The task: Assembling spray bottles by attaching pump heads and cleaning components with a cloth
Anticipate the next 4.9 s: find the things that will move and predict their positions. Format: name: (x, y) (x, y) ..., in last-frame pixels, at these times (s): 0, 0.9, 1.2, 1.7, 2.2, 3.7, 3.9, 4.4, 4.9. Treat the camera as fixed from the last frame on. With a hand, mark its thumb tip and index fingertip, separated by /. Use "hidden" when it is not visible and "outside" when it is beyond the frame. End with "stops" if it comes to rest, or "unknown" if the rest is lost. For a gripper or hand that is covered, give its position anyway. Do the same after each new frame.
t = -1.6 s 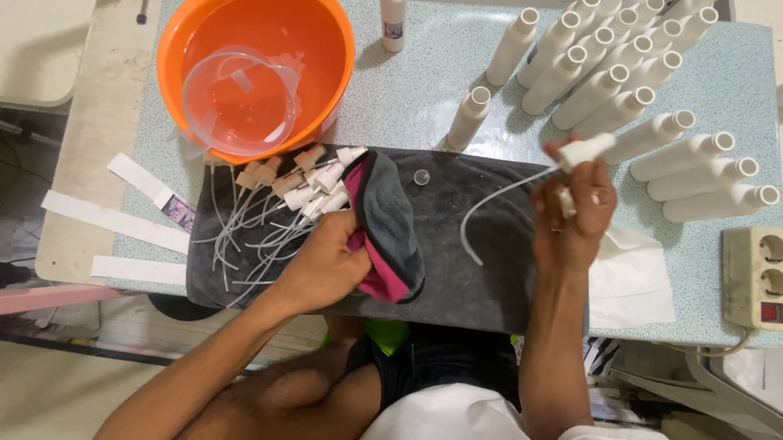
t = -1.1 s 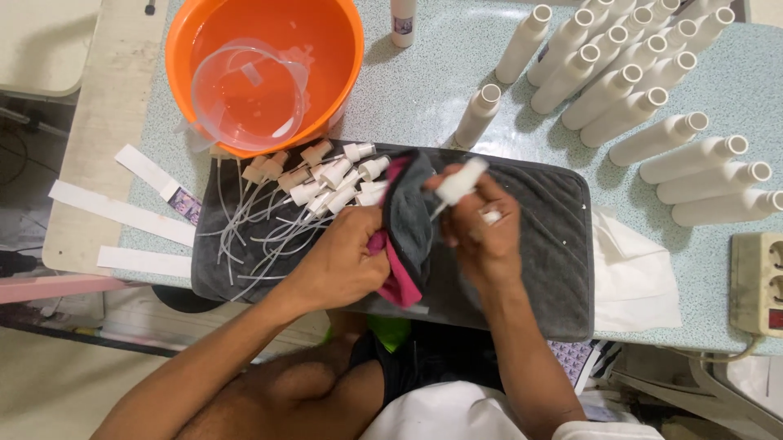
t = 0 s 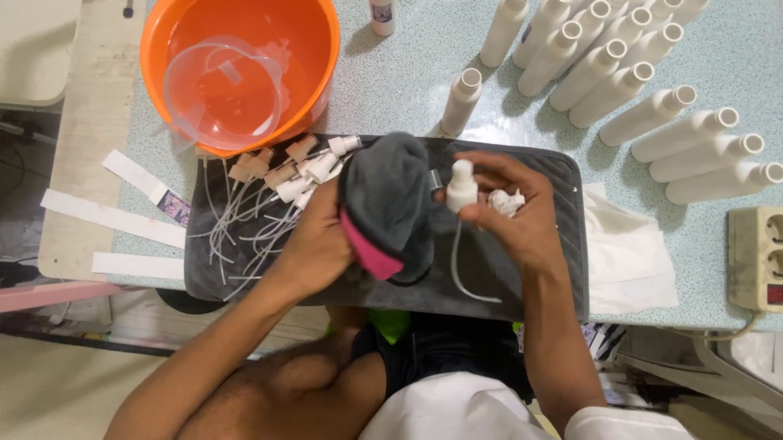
pink and grey cloth: (385, 208) (394, 191) (406, 204) (389, 198) (363, 181) (422, 271) (489, 295) (532, 295) (515, 271)
white spray pump head with tube: (462, 188) (426, 203) (443, 211) (443, 205) (436, 186) (651, 139) (628, 175) (704, 224) (643, 119)
crumpled white tissue: (505, 202) (478, 220) (486, 212) (466, 231) (479, 202) (638, 206) (590, 240) (723, 265) (648, 183)
left hand: (405, 211)/(413, 184) (390, 179)/(405, 185) (426, 209)/(427, 193) (409, 198)/(413, 207) (391, 151)/(402, 164) (427, 289)/(413, 280) (473, 291)/(485, 283) (527, 334)/(529, 316) (474, 318)/(515, 282)
right hand: (450, 216)/(454, 157) (430, 224)/(449, 156) (450, 206)/(441, 168) (457, 205)/(431, 190) (452, 194)/(428, 159) (629, 148)/(662, 119) (595, 183)/(652, 167) (759, 198)/(757, 205) (619, 128)/(644, 107)

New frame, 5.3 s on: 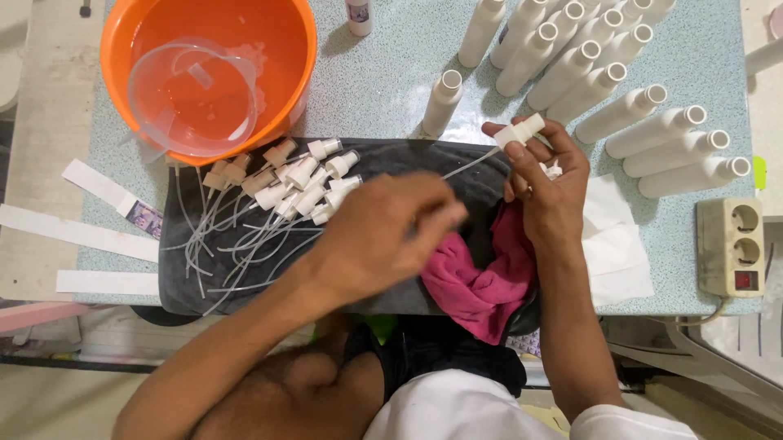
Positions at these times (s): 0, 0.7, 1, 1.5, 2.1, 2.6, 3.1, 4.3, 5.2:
white spray pump head with tube: (517, 133) (472, 153) (484, 159) (440, 193) (411, 226) (402, 229) (395, 233) (430, 180) (409, 143)
small clear pump cap: (414, 188) (414, 188) (420, 184) (417, 186) hidden hidden hidden (420, 163) (412, 126)
crumpled white tissue: (551, 171) (514, 168) (520, 173) (495, 206) (465, 242) hidden hidden (457, 220) (531, 187)
left hand: (457, 212)/(453, 216) (407, 197)/(422, 173) (418, 192)/(418, 177) (421, 200)/(446, 169) (393, 129)/(463, 155) (415, 139)/(470, 205) (416, 143)/(456, 213) (425, 189)/(423, 217) (410, 153)/(416, 135)
right hand: (509, 144)/(517, 122) (470, 163)/(469, 155) (476, 169)/(473, 155) (436, 216)/(437, 183) (409, 241)/(406, 209) (396, 237)/(398, 209) (393, 239)/(395, 212) (453, 175)/(424, 228) (539, 183)/(524, 156)

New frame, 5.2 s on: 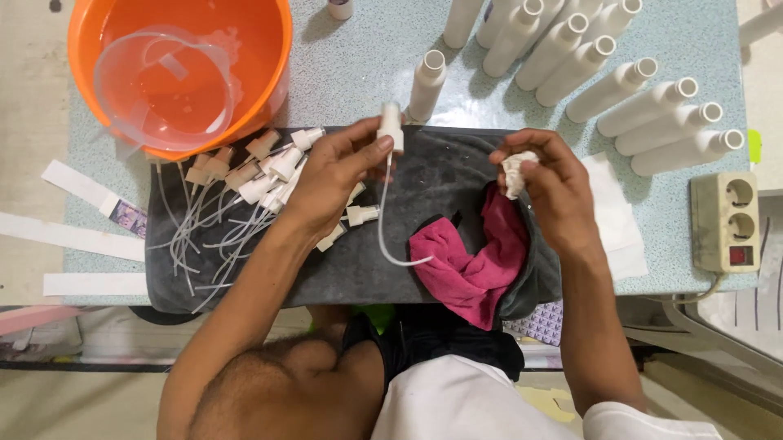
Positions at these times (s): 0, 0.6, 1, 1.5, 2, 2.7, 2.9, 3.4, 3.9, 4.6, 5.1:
pink and grey cloth: (477, 263) (481, 269) (572, 299) (505, 243) (615, 236) (486, 248) (479, 235) (473, 233) (472, 236) (501, 251) (492, 244)
white spray pump head with tube: (390, 131) (425, 174) (417, 174) stops
small clear pump cap: (391, 112) (433, 165) (430, 164) stops
crumpled white tissue: (517, 171) (567, 238) hidden hidden hidden hidden hidden hidden hidden hidden hidden
left hand: (391, 141)/(397, 122) (426, 181)/(422, 169) (458, 187)/(454, 168) (477, 254)/(480, 226) (505, 280)/(517, 280) (480, 276)/(445, 269) (450, 297)/(446, 281) (383, 253)/(404, 220) (437, 264)/(432, 257) (488, 247)/(457, 213) (481, 207)/(478, 208)
right hand: (525, 166)/(510, 139) (524, 242)/(530, 226) (686, 276)/(656, 283) (568, 182)/(585, 212) (627, 190)/(627, 175) (502, 238)/(506, 219) (490, 200)/(498, 195) (492, 199)/(509, 219) (488, 199)/(508, 216) (546, 226)/(545, 234) (507, 206)/(515, 222)

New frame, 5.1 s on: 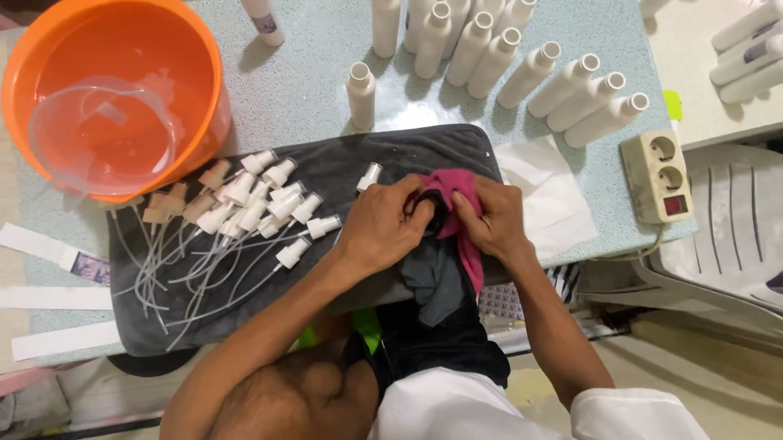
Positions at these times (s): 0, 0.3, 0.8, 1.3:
crumpled white tissue: hidden (516, 192) (513, 141) (507, 124)
left hand: (428, 202)/(427, 203) (437, 250)/(440, 236) (425, 250)/(417, 229) (426, 249)/(418, 227)
right hand: (455, 198)/(467, 211) (521, 183)/(501, 172) (510, 142)/(527, 131) (541, 144)/(530, 127)

